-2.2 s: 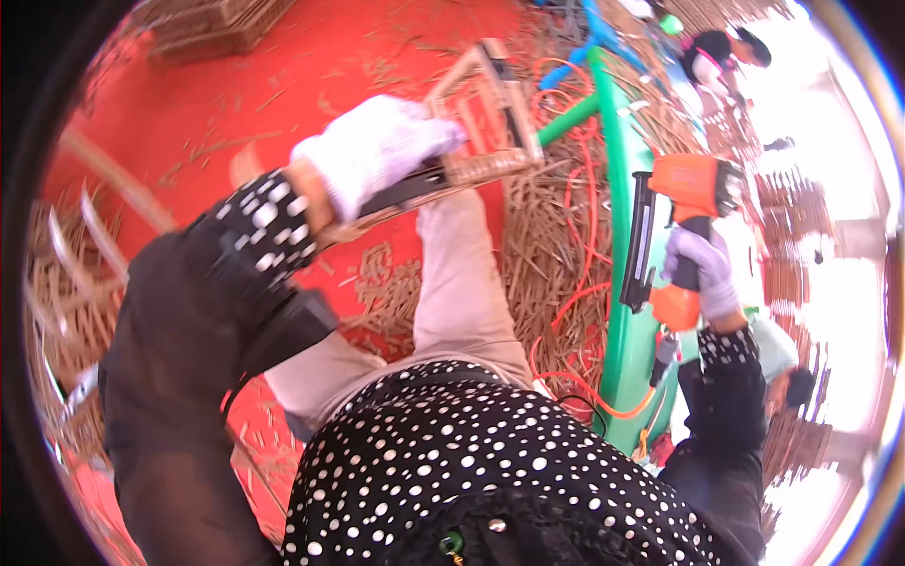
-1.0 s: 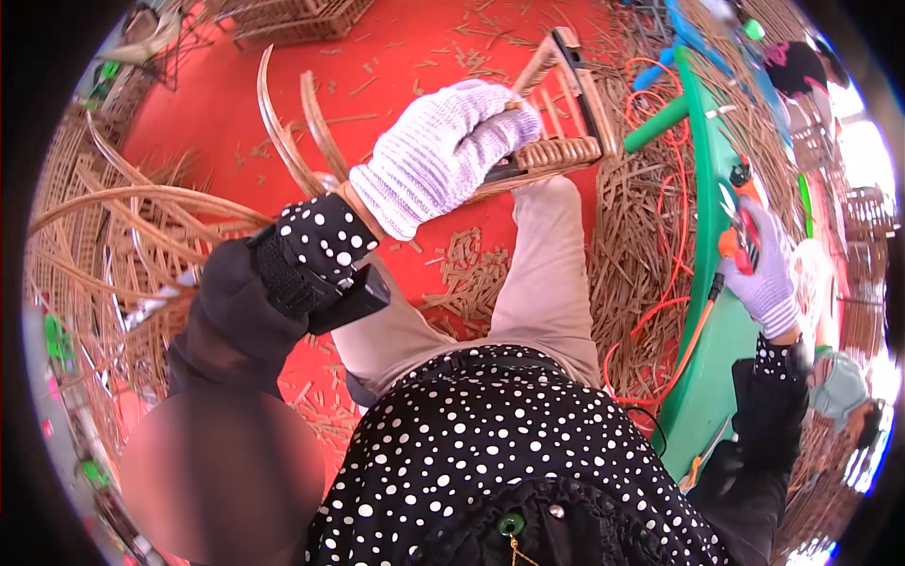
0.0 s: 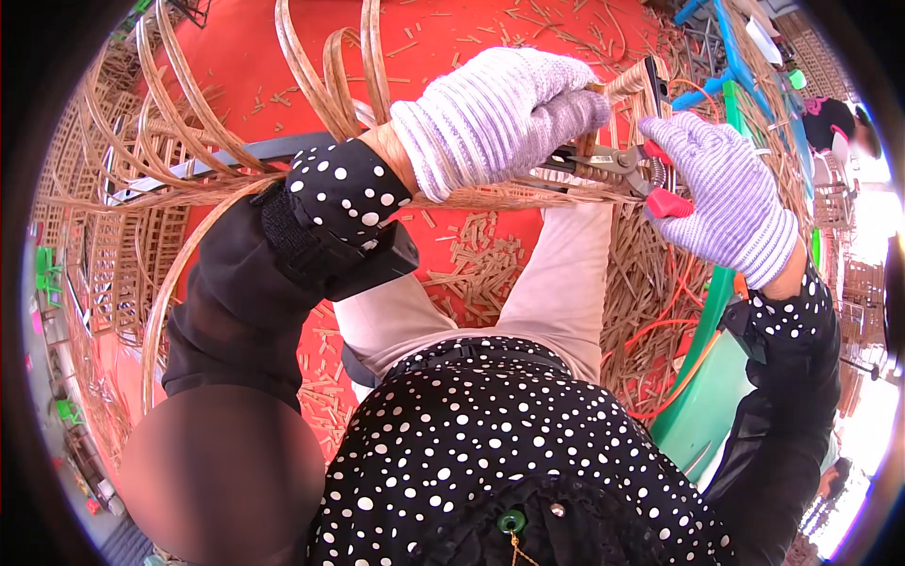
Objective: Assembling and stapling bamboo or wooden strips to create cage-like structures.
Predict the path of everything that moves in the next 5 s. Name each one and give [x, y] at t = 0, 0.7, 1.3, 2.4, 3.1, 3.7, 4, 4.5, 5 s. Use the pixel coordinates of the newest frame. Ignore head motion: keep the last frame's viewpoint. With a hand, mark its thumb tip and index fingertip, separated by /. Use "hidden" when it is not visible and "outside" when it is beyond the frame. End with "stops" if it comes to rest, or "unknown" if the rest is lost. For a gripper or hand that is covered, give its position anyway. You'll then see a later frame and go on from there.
woven wicker cage with black metal frame: [431, 198] [433, 201] [408, 144] [452, 149] [332, 164] [461, 163] [384, 146] [365, 151] [376, 166]
red-handled snips: [639, 173] [706, 215] hidden [747, 364] stops
long wicker strip: hidden hidden hidden [624, 34] [654, 84] [659, 107] [729, 15] outside outside
left hand: [590, 113]/[582, 107] [577, 86]/[570, 95] [427, 82]/[424, 52] [594, 27]/outside [586, 157]/[532, 105] [600, 108]/[568, 75] [601, 175]/[554, 103] [600, 182]/[553, 114] [590, 180]/[577, 102]
right hand: [664, 198]/[654, 121] [699, 234]/[710, 180] [751, 278]/[773, 267] [625, 64]/[601, 58] [722, 94]/[704, 101] [734, 58]/[692, 52] [764, 118]/[740, 145] [769, 108]/[769, 173] outside/[678, 12]

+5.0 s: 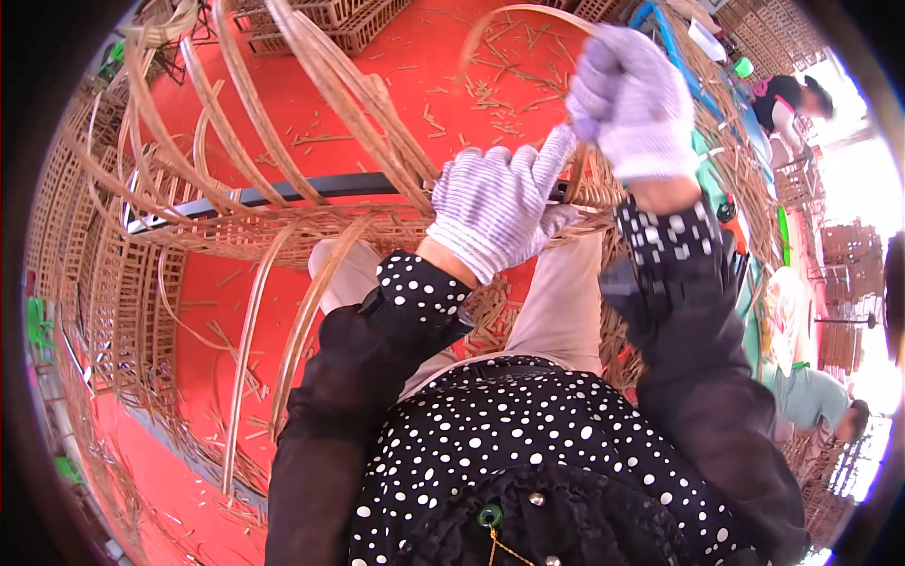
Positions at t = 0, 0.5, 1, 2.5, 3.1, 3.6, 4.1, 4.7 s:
woven wicker cage with black metal frame: [389, 224] [409, 199] [446, 219] [395, 204] [467, 179] [462, 162] [459, 147] [451, 136]
orange pneumatic staple gun: [733, 233] [733, 233] [733, 233] [733, 233] [733, 233] [722, 240] [740, 249] [585, 175]
long wicker strip: [544, 14] [563, 97] [546, 192] [627, 123] [617, 104] [596, 40] [601, 3] outside
left hand: [565, 216]/[548, 154] [562, 189]/[558, 162] [550, 168]/[548, 147] [576, 193]/[538, 164] [517, 109]/[500, 92] [554, 89]/[528, 92] [552, 64]/[525, 73] [561, 59]/[530, 72]
right hand: [602, 29]/[620, 74] [569, 72]/[570, 76] [563, 229]/[573, 185] [737, 143]/[678, 112] [742, 134]/[722, 123] [706, 240]/[739, 242] [712, 285]/[718, 268] [568, 217]/[574, 179]

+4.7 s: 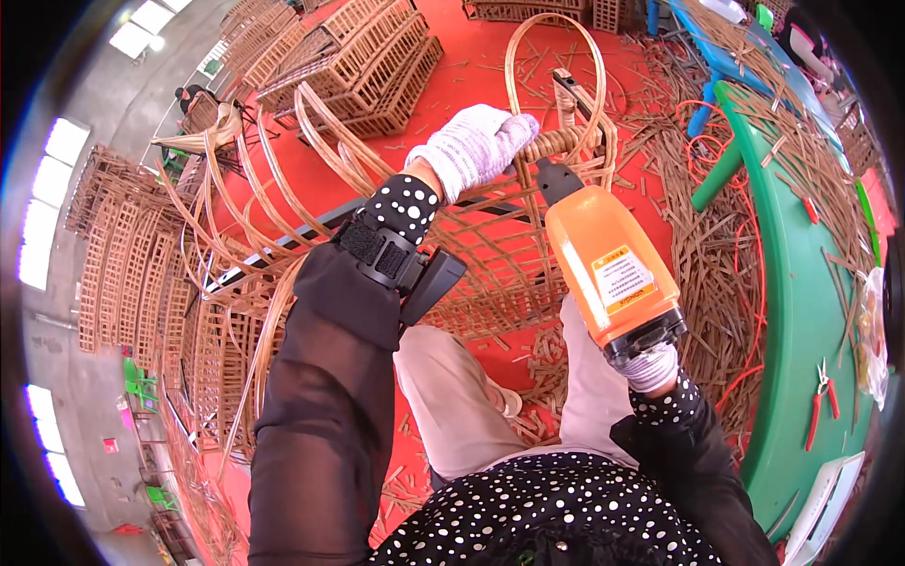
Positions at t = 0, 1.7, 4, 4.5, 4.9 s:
woven wicker cage with black metal frame: [452, 255] [461, 263] [482, 329] [464, 322] [474, 330]
orange pneumatic staple gun: [611, 262] [620, 261] hidden [820, 284] [820, 284]
red-handled snips: [823, 396] [823, 396] [793, 277] [614, 203] [727, 246]
long wicker strip: [554, 17] [565, 20] [457, 188] [448, 180] [400, 198]
left hand: [542, 121]/[523, 145] [547, 123]/[525, 142] [536, 184]/[544, 186] [535, 166]/[546, 170] [529, 186]/[544, 196]
right hand: [597, 318]/[599, 269] [597, 329]/[596, 291] [793, 306]/[813, 264] [646, 224]/[639, 152] [686, 296]/[692, 228]

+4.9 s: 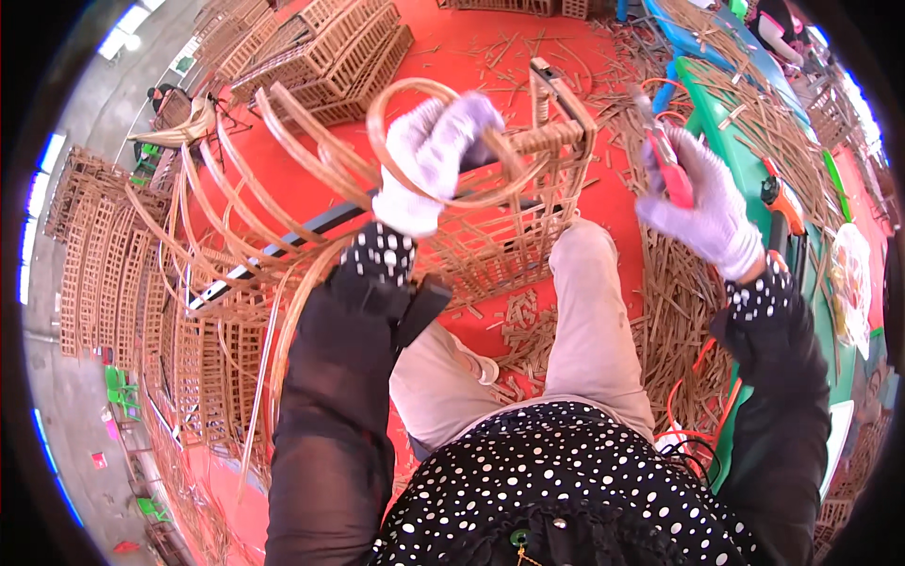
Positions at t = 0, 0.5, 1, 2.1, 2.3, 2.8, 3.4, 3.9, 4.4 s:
woven wicker cage with black metal frame: [445, 241] [532, 259] [440, 251] [451, 204] [444, 204] [425, 200] [437, 192] [441, 190] [453, 189]
red-handled snips: [665, 153] hidden [813, 333] [811, 343] stops
metal weaving tool with yellow-wrapped handle: hidden hidden hidden hidden [787, 302] [490, 181] [513, 165] [466, 103] [568, 170]
left hand: [488, 112]/[501, 125] [605, 175]/[585, 176] [481, 183]/[477, 157] [449, 129]/[431, 115] [471, 121]/[442, 112] [470, 123]/[440, 117] [474, 131]/[448, 124] [504, 124]/[501, 104] [505, 100]/[488, 93]
right hand: [637, 205]/[636, 150] [850, 197]/[845, 159] [803, 323]/[807, 328] [790, 439]/[793, 435] [786, 319]/[775, 323] [487, 152]/[475, 159] [509, 129]/[499, 152] [503, 82]/[489, 81] [548, 115]/[539, 118]

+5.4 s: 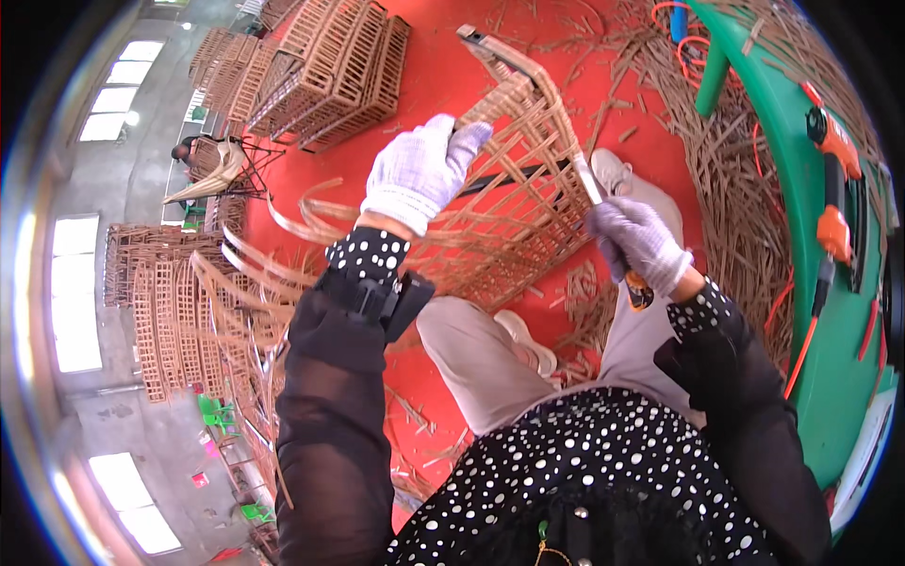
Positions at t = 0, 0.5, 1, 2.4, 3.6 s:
woven wicker cage with black metal frame: [452, 233] [461, 228] [465, 207] [476, 181] [439, 319]
metal weaving tool with yellow-wrapped handle: [612, 231] [563, 288] [556, 265] [584, 271] hidden
left hand: [478, 126]/[445, 134] [462, 121]/[438, 125] [415, 84]/[406, 90] [432, 92]/[412, 90] [448, 194]/[433, 163]
right hand: [596, 212]/[593, 237] [547, 260]/[550, 282] [546, 243]/[544, 264] [566, 246]/[573, 263] [474, 208]/[445, 179]

